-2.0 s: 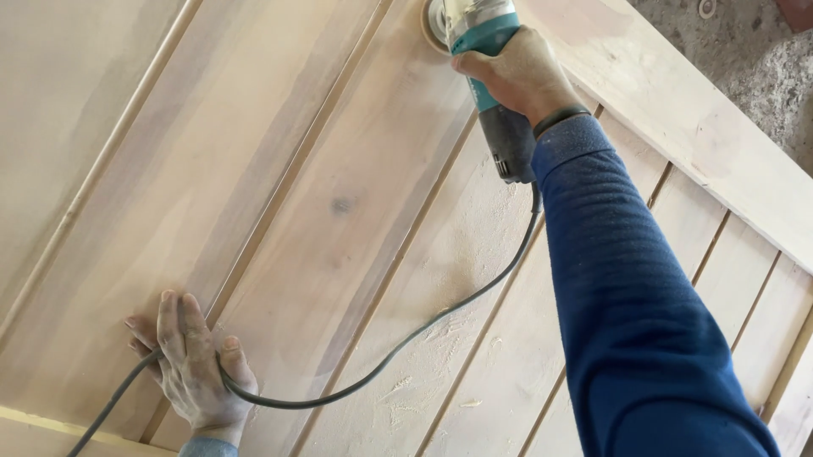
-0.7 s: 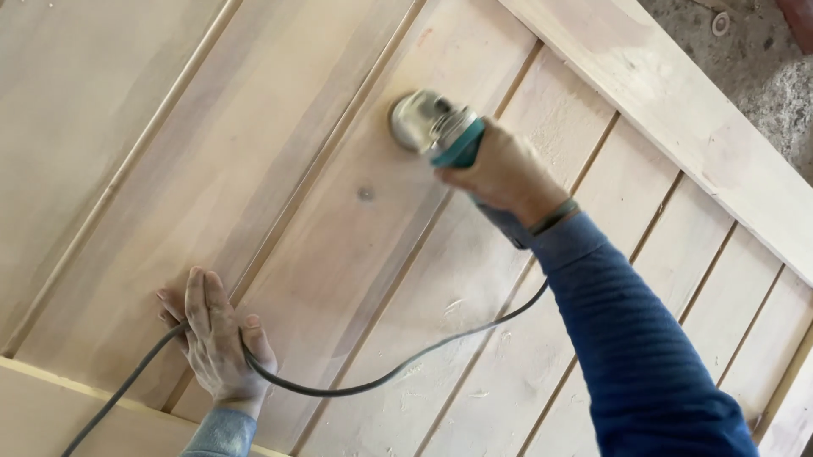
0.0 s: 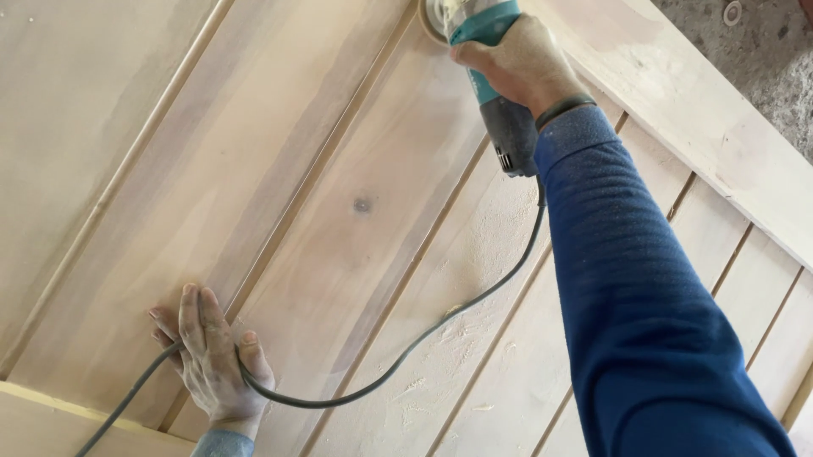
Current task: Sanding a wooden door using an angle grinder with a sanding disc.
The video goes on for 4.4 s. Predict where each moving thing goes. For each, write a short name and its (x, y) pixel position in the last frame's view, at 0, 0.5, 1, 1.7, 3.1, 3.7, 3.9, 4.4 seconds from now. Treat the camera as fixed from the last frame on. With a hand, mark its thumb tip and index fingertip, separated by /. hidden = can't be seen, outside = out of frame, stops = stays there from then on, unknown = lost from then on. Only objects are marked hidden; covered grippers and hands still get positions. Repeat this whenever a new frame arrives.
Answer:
teal corded angle grinder with sanding disc: (488, 51) (416, 136) (347, 295) (485, 53) (463, 75) (374, 284) (403, 256) (502, 75)
left hand: (247, 332)/(204, 291) (243, 334)/(198, 292) (237, 344)/(195, 295) (249, 332)/(205, 291) (249, 331)/(207, 291) (234, 345)/(195, 296) (238, 342)/(196, 295) (243, 337)/(201, 291)
right hand: (459, 61)/(489, 48) (392, 166)/(418, 134) (352, 318)/(370, 262) (454, 75)/(484, 59) (437, 96)/(461, 70) (378, 310)/(392, 251) (397, 293)/(413, 240) (476, 102)/(499, 78)

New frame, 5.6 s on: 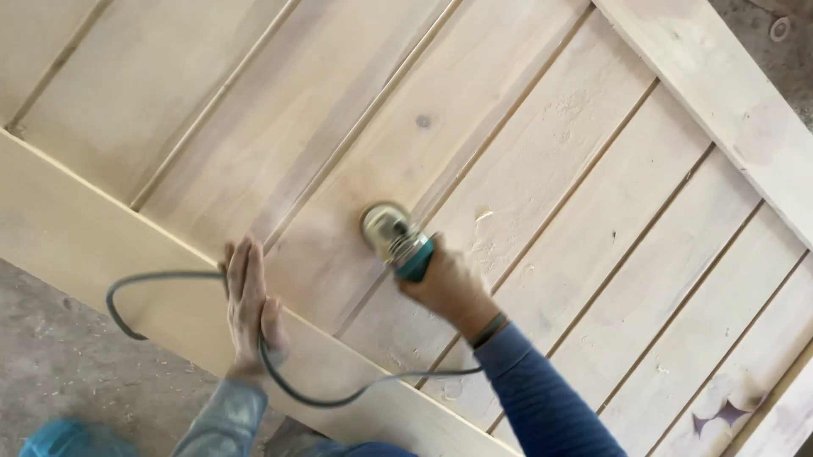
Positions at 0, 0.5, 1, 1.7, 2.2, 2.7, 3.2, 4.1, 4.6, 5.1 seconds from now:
teal corded angle grinder with sanding disc: (412, 256) (349, 268) (488, 160) (407, 305) (379, 275) (368, 344) (429, 391) (414, 367) (377, 326) (395, 348)
left hand: (268, 297)/(252, 244) (266, 342)/(244, 299) (304, 340)/(282, 296) (307, 371)/(273, 334) (307, 359)/(270, 328) (307, 372)/(270, 336) (318, 373)/(281, 338) (350, 394)/(322, 357) stops
right hand: (398, 276)/(429, 244) (353, 295)/(373, 252) (462, 177)/(486, 165) (397, 337)/(422, 288) (360, 291)/(391, 252) (349, 368)/(378, 326) (412, 412)/(441, 378) (403, 391)/(424, 354) (363, 351)/(385, 311) (382, 368)/(399, 329)

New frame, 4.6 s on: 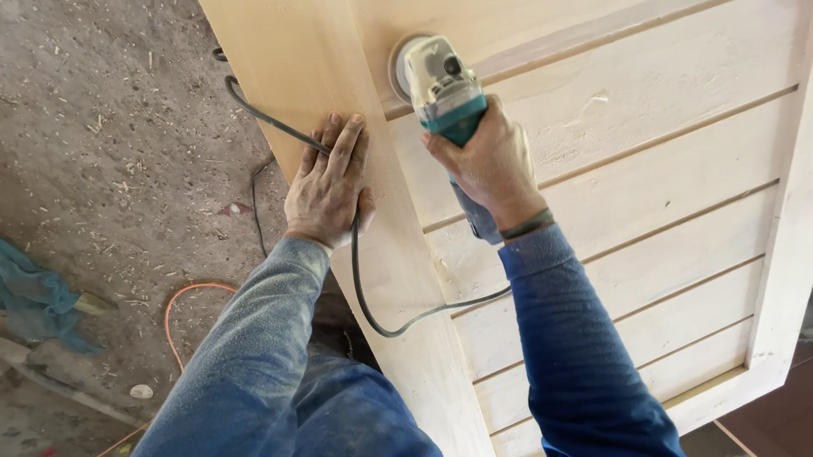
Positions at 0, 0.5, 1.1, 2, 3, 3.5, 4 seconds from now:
teal corded angle grinder with sanding disc: (455, 121) (457, 157) (511, 164) (523, 154) (464, 205) (525, 176) (566, 154)
right hand: (426, 137)/(468, 113) (433, 168)/(470, 143) (485, 169)/(520, 148) (499, 168)/(532, 144) (444, 215)/(479, 197) (497, 179)/(525, 171) (525, 160)/(554, 138)

